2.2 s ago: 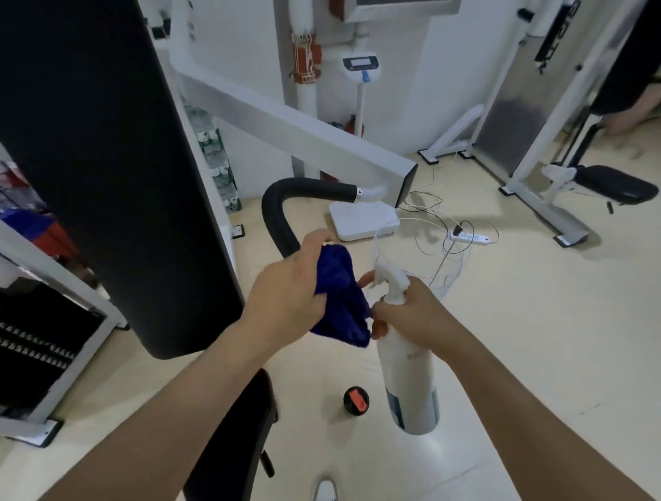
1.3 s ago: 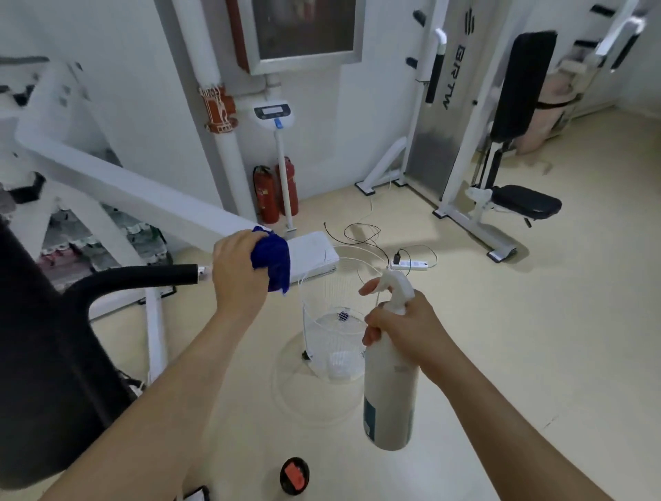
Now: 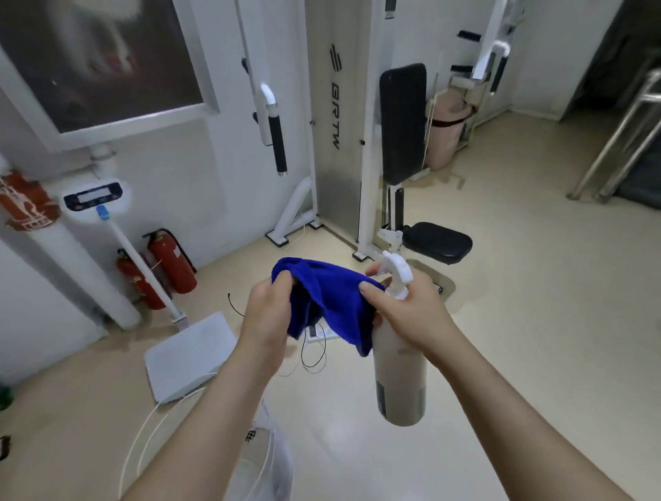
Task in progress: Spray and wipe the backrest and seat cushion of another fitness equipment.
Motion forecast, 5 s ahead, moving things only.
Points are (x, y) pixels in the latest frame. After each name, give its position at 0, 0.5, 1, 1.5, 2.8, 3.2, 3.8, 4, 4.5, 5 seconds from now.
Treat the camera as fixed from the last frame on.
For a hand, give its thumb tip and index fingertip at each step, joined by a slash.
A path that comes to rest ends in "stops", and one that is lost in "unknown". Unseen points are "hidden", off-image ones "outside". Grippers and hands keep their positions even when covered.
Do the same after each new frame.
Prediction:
blue cleaning cloth: (328, 299) (409, 212) (419, 171) (408, 138) (397, 91) (402, 90) (401, 90) (404, 88) (415, 78) (418, 80)
white spray bottle: (398, 348) (455, 219) (452, 164) (432, 130) (428, 107) (432, 103) (439, 99) (444, 99) (453, 100) (450, 99)
left hand: (298, 278)/(316, 285) (407, 177)/(400, 191) (411, 143)/(408, 154) (405, 114)/(410, 110) (399, 98)/(399, 74) (411, 71)/(398, 68) (407, 72)/(396, 70) (423, 77)/(415, 66) (425, 70)/(419, 67) (429, 65)/(428, 69)
right hand: (364, 283)/(369, 279) (421, 183)/(425, 183) (432, 143)/(433, 139) (421, 105)/(425, 111) (417, 84)/(420, 93) (424, 79)/(428, 90) (430, 75)/(434, 85) (436, 75)/(439, 88) stops

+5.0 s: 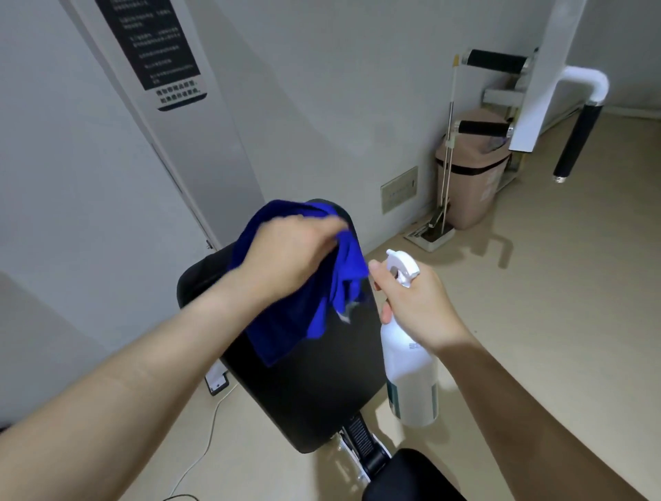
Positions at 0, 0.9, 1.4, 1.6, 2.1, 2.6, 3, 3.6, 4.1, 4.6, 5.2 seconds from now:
blue cleaning cloth: (302, 281) (369, 322) (361, 269) (369, 307) (386, 378) (381, 338) (382, 392) (358, 405) (325, 441) (264, 407) (285, 374)
white spray bottle: (409, 348) (422, 373) (420, 414) (425, 417) (449, 451) (447, 451) (432, 460) (413, 500) (383, 494) outside (329, 492)
left hand: (332, 234)/(340, 229) (374, 315)/(385, 292) (352, 249)/(351, 227) (371, 290)/(375, 266) (383, 372)/(397, 354) (375, 329)/(379, 304) (389, 393)/(400, 374) (350, 402)/(358, 378) (301, 445)/(314, 433) (246, 400)/(256, 390) (273, 376)/(276, 352)
right hand: (377, 262)/(391, 289) (397, 299)/(405, 321) (382, 358)/(397, 380) (386, 363)/(409, 383) (411, 384)/(428, 406) (403, 382)/(424, 408) (395, 406)/(412, 423) (384, 469)/(390, 462) (355, 452)/(356, 448) (317, 463)/(319, 454) (310, 465)/(311, 462)

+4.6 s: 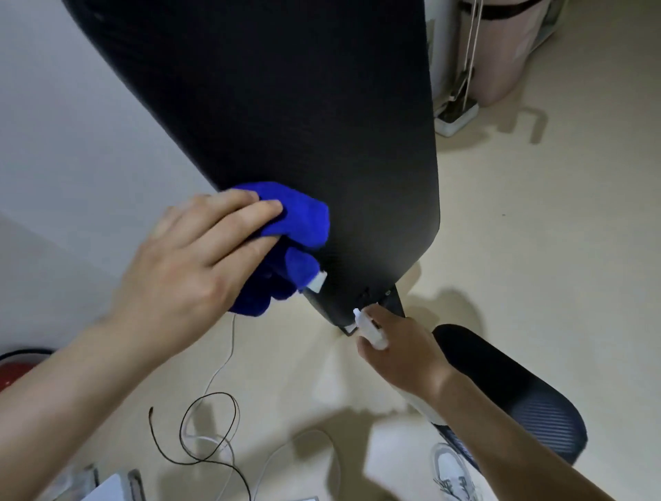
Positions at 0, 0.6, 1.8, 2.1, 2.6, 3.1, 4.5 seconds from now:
blue cleaning cloth: (281, 246) (307, 199) (404, 259) (361, 315) (372, 277) (351, 282) (363, 253)
white spray bottle: (401, 377) (379, 361) (448, 348) (440, 346) (435, 341) (430, 319) (491, 377)
left hand: (251, 234)/(264, 224) (289, 202)/(288, 160) (432, 254)/(450, 228) (355, 302)/(362, 273) (373, 261)/(378, 224) (344, 275)/(340, 237) (361, 261)/(360, 228)
right hand: (361, 329)/(361, 322) (351, 335)/(351, 333) (428, 310)/(428, 307) (417, 312)/(419, 311) (404, 304)/(410, 308) (398, 277)/(402, 284) (448, 353)/(441, 346)

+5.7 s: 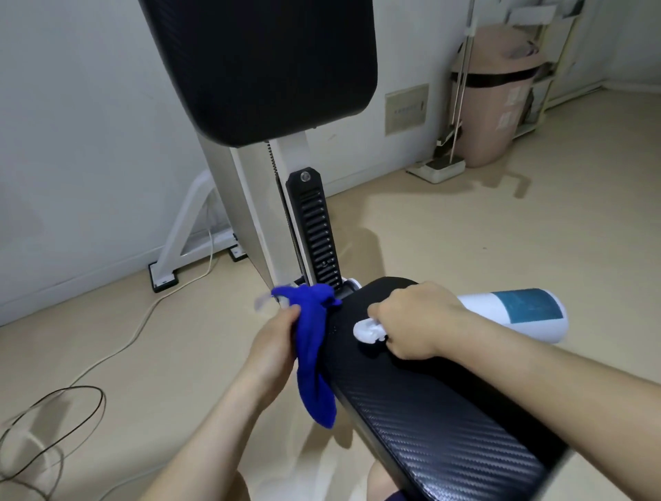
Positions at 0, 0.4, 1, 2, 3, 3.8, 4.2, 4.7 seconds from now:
blue cleaning cloth: (312, 341) (330, 319) (372, 335) (363, 300) (433, 354) (490, 418) (410, 359) (444, 417)
white spray bottle: (477, 318) (549, 316) (553, 328) (604, 383) outside outside outside outside
left hand: (300, 309)/(322, 311) (339, 308)/(335, 329) (387, 348)/(405, 322) (392, 295)/(389, 275) (481, 358)/(481, 330) (589, 493)/(606, 465) (412, 372)/(408, 354) (473, 474)/(468, 453)
right hand: (385, 328)/(379, 321) (450, 307)/(456, 309) (453, 318)/(449, 315) (526, 338)/(522, 335) (589, 434)/(564, 413) (637, 493)/(630, 487) outside outside/(540, 474)

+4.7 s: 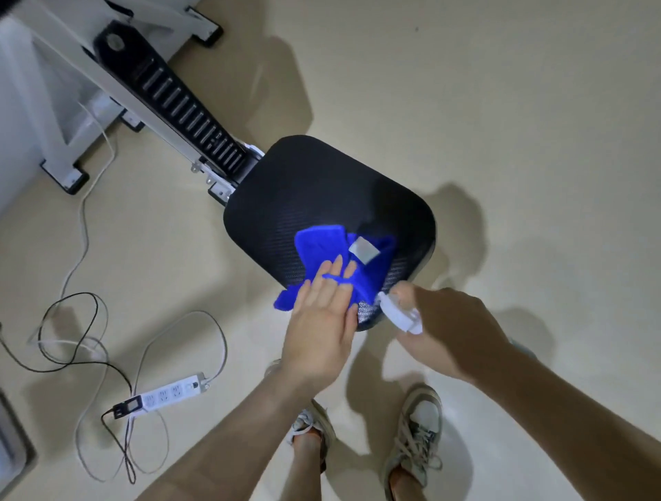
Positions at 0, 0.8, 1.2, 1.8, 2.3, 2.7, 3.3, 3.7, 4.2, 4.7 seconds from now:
blue cleaning cloth: (336, 269) (369, 269) (389, 254) (321, 264) (263, 262) (301, 316) (308, 277) (300, 253) (318, 223) (301, 215)
white spray bottle: (454, 336) (456, 334) (478, 304) (399, 246) (348, 277) (372, 354) (407, 358) (436, 333) (460, 262) (426, 179)
left hand: (352, 302)/(355, 285) (400, 300)/(410, 260) (408, 204)/(414, 184) (327, 237)/(335, 208) (251, 244)/(235, 232) (291, 305)/(312, 291) (318, 275)/(323, 247) (330, 262)/(326, 234) (359, 201)/(365, 176) (387, 197)/(390, 178)
right hand: (392, 312)/(392, 292) (417, 318)/(412, 301) (430, 260)/(424, 246) (349, 212)/(350, 202) (295, 266)/(296, 264) (313, 313)/(311, 306) (346, 301)/(353, 307) (391, 282)/(385, 273) (404, 222)/(404, 213) (381, 149)/(383, 143)

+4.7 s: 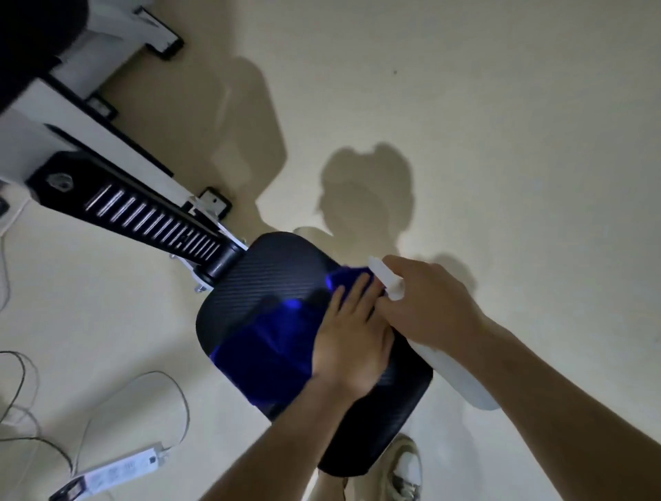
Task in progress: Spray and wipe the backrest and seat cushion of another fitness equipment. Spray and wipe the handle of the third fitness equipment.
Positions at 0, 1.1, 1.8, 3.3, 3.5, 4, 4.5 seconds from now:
blue cleaning cloth: (289, 336) (373, 347) hidden hidden hidden hidden hidden
white spray bottle: (436, 346) (582, 392) hidden hidden hidden hidden hidden
left hand: (384, 324)/(384, 293) (371, 338)/(316, 296) unknown
right hand: (384, 292)/(389, 294) (461, 343)/(440, 333) unknown

